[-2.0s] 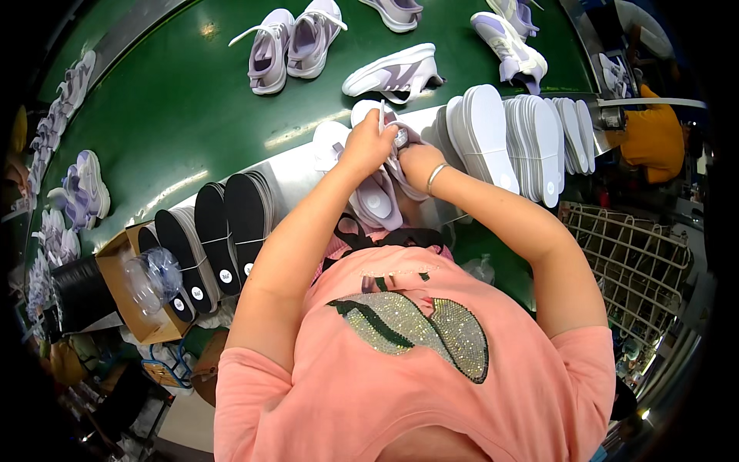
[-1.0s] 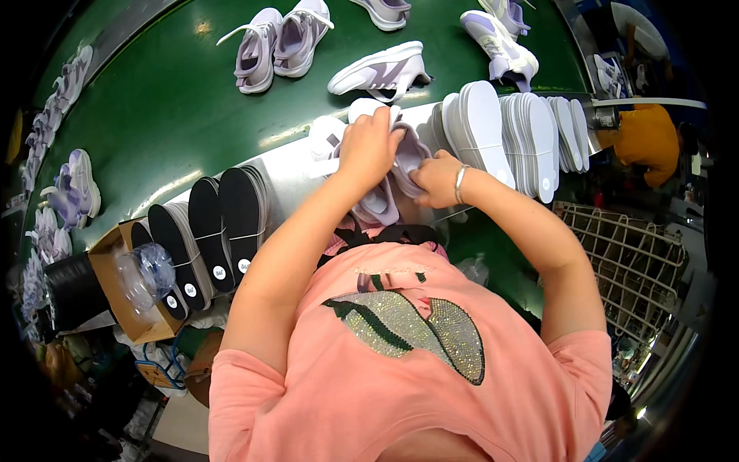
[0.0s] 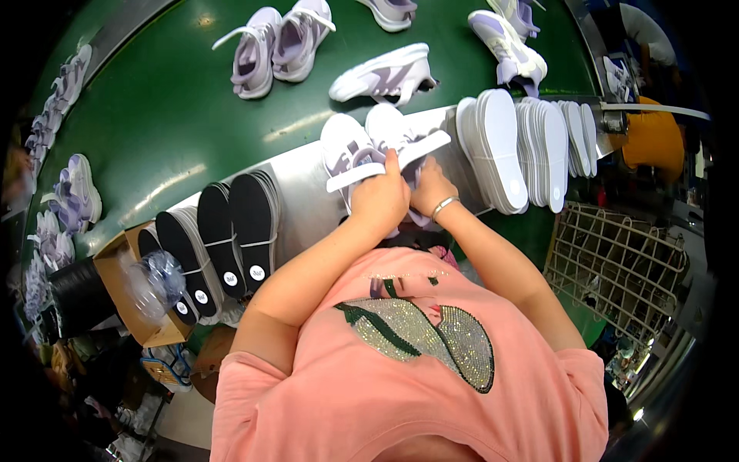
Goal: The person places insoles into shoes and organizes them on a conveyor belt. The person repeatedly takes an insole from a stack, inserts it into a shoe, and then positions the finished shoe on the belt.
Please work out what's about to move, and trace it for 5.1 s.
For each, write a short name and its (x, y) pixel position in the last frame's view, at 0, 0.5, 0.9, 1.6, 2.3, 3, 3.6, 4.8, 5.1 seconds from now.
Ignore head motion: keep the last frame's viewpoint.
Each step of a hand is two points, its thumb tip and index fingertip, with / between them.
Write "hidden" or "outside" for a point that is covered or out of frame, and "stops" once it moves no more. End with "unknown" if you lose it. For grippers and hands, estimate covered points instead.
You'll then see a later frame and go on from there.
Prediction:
white and mauve strap sneaker: (349, 158) (132, 104) (143, 132) (127, 165) stops
white and mauve strap sneaker: (398, 148) (185, 85) (171, 127) (144, 137) stops
white and mauve strap sneaker: (255, 54) (255, 54) (255, 54) (259, 57) (361, 125) (399, 129) (399, 129) (382, 164) (382, 161)
white and mauve strap sneaker: (301, 40) (301, 40) (301, 40) (299, 46) (404, 116) (414, 106) stops
white and mauve strap sneaker: (385, 76) (381, 77) (340, 45) (472, 39) (457, 41) stops
white and mauve strap sneaker: (390, 12) (390, 12) outside (495, 26) (483, 38) stops
white insole: hidden hidden hidden hidden (496, 140) (500, 135) (559, 111) (431, 175) (407, 174)
left hand: (401, 184)/(388, 153) (151, 109)/(135, 104) (146, 125)/(131, 116) (284, 89)/(274, 77) (407, 173)/(395, 150) (490, 117)/(474, 94) (481, 170)/(498, 153) (390, 134)/(386, 132) (380, 132)/(380, 127)
right hand: (398, 188)/(426, 168) (433, 78)/(414, 54) (392, 32)/(389, 28) (492, 54)/(495, 52) (502, 158)/(519, 144) (491, 149)/(511, 140) (549, 130)/(560, 121) (417, 186)/(417, 181) (416, 190)/(416, 175)

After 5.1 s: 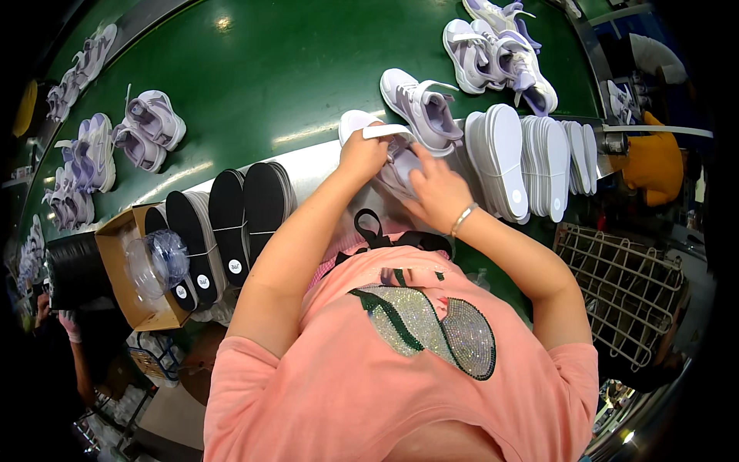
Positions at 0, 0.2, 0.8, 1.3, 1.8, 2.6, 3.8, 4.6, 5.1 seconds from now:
white and mauve strap sneaker: (387, 162) (386, 161) (386, 162) (387, 160) (391, 161) (365, 142) stops
white insole: hidden hidden hidden hidden hidden hidden (554, 157) (509, 138) (496, 167)
left hand: (387, 135)/(387, 131) (387, 135)/(386, 131) (393, 133)/(388, 136) (393, 129)/(388, 133) (397, 132)/(392, 135) (365, 168)/(370, 161) (536, 164)/(550, 154) (517, 107)/(508, 106) (472, 147)/(438, 85)
right hand: (417, 191)/(419, 177) (442, 200)/(442, 187) (404, 182)/(404, 180) (408, 185)/(411, 179) (399, 151)/(395, 159) (414, 163)/(413, 152) (557, 156)/(559, 157) (512, 173)/(522, 160) (495, 175)/(495, 176)

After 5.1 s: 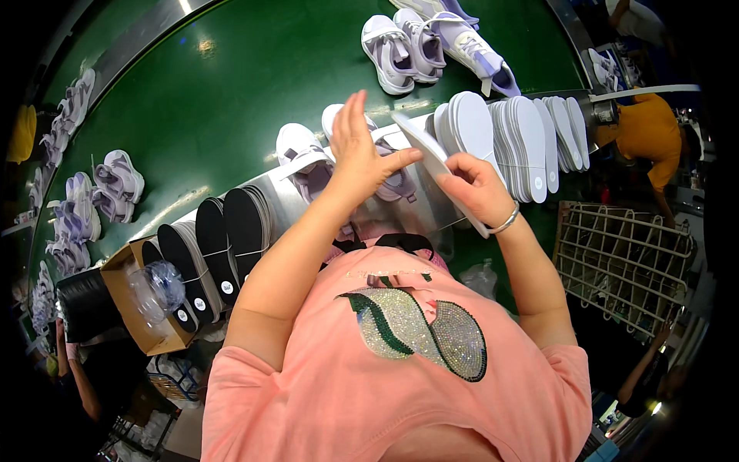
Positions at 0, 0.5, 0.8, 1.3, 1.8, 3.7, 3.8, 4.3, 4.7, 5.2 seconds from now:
white and mauve strap sneaker: (306, 165) (306, 165) (306, 165) (306, 165) (306, 165) (299, 168) (292, 145) (236, 135) (221, 137) (221, 137)
white and mauve strap sneaker: (375, 156) (383, 156) (384, 152) (384, 150) (386, 150) (351, 159) (348, 149) (274, 106) (250, 111) (250, 111)
white and mauve strap sneaker: (388, 54) (388, 54) (388, 54) (388, 54) (388, 54) (388, 54) (388, 54) (388, 54) (356, 61) (429, 16)
white and mauve strap sneaker: (420, 46) (420, 46) (420, 46) (420, 46) (420, 46) (420, 46) (420, 46) (420, 46) (397, 70) (464, 36)
white sneaker with purple toe: (475, 54) (475, 54) (475, 54) (475, 54) (475, 54) (475, 54) (456, 48) (458, 36) (399, 29) outside
white sneaker with purple toe: (436, 8) (436, 8) (436, 8) (436, 8) (436, 8) (436, 8) (436, 8) outside outside outside
white insole: (441, 171) (423, 182) (404, 165) hidden hidden (368, 162) (369, 151) hidden hidden hidden
left hand: (412, 153)/(361, 94) (382, 130)/(367, 123) (381, 132)/(370, 126) (381, 132)/(374, 128) (381, 127)/(374, 124) (370, 175)/(331, 137) (339, 151)/(316, 117) (335, 91)/(316, 68) (396, 99)/(394, 67) (468, 33)/(470, 18)
right hand: (440, 181)/(443, 181) (418, 184)/(424, 188) (422, 191)/(422, 163) (406, 172)/(406, 168) (401, 165)/(404, 160) (430, 102)/(425, 85) (475, 81)/(470, 66) (486, 38)/(480, 35) (435, 27)/(433, 23) outside

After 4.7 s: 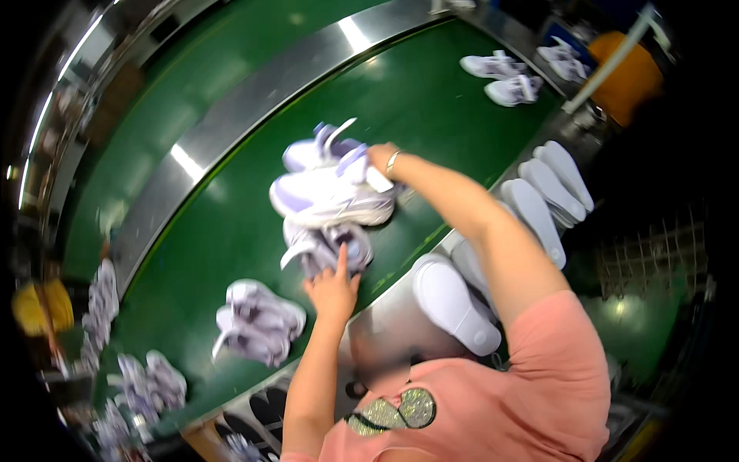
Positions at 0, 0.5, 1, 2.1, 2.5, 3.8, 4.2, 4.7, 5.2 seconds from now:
white and mauve strap sneaker: (309, 251) (361, 148) (400, 137) stops
white and mauve strap sneaker: (348, 244) (405, 148) (435, 119) stops
white sneaker with purple toe: (333, 196) (393, 36) (278, 183) (333, 358) (330, 364) (329, 374) stops
white sneaker with purple toe: (320, 154) (418, 9) (313, 101) (364, 335) (364, 335) (364, 335) (364, 335) (366, 331) (371, 340)
left hand: (356, 278)/(341, 250) (394, 170)/(389, 149) (289, 284)/(271, 261) (320, 362)/(306, 350) (315, 349)/(318, 345) (290, 419)/(289, 414) outside (365, 318)/(341, 295) (346, 311)/(338, 301)
right hand: (364, 174)/(362, 165) (428, 75)/(421, 57) (338, 186)/(341, 167) (497, 294)/(509, 274) (361, 399)/(351, 394) (372, 394)/(364, 384) (401, 347)/(399, 332) (391, 337)/(388, 324) (369, 332)/(361, 326)

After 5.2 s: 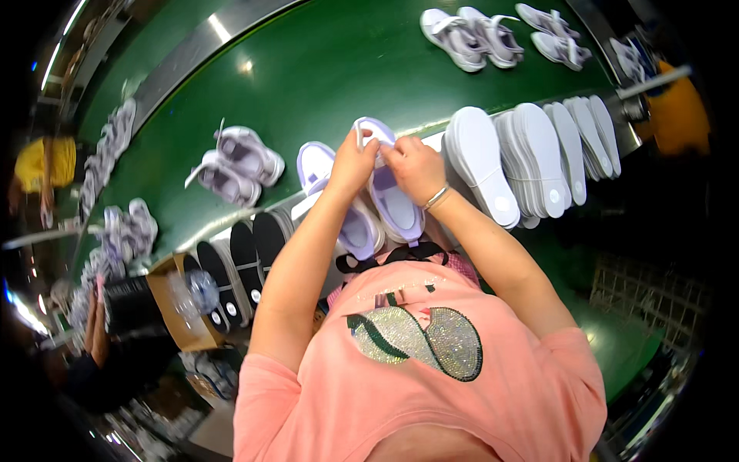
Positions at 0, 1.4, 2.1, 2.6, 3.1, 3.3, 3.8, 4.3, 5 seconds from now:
white sneaker with purple toe: (389, 182) hidden (391, 226) (391, 226) (395, 214) (402, 217) (409, 221) (409, 215) (403, 213)
white insole: hidden (510, 436) (520, 406) (532, 349) (444, 279) (430, 259) (427, 234) hidden hidden
left hand: (373, 143)/(366, 136) (550, 354)/(566, 342) (530, 399)/(524, 385) (508, 384)/(513, 371) (400, 192)/(388, 165) (407, 206)/(398, 188) (404, 206)/(395, 190) (404, 206)/(395, 190) (387, 180)/(368, 153)
right hand: (391, 168)/(385, 158) (508, 419)/(507, 426) (517, 412)/(518, 408) (509, 373)/(523, 353) (424, 264)/(435, 268) (419, 243)/(427, 239) (435, 259)/(441, 255) (424, 250)/(426, 243) (419, 285)/(420, 275)

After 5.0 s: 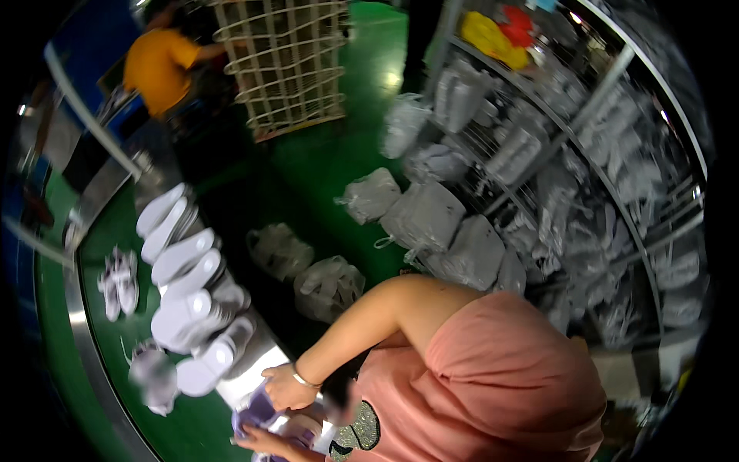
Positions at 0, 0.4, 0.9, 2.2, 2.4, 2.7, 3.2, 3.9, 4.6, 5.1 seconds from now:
white insole: hidden hidden hidden hidden hidden hidden hidden hidden (402, 156) (319, 398)
clear plastic bag of insoles: (517, 148) (517, 148) (504, 160) (493, 128) (486, 123) (482, 114) (481, 116) (489, 117) (488, 93) hidden
left hand: (242, 425)/(233, 435) (245, 328)/(220, 337) (420, 142)/(411, 128) (498, 101)/(494, 94) (487, 112)/(486, 101) (463, 101)/(465, 91) (456, 128)/(453, 122) (477, 139)/(473, 119) (388, 155)/(387, 157) (330, 402)/(318, 390)
right hand: (297, 401)/(292, 398) (463, 136)/(462, 134) (522, 130)/(523, 130) (507, 118)/(509, 114) (497, 121)/(499, 116) (504, 134)/(504, 132) (496, 134)/(496, 132) (507, 111)/(507, 107) (423, 129)/(419, 123) (352, 388)/(321, 380)

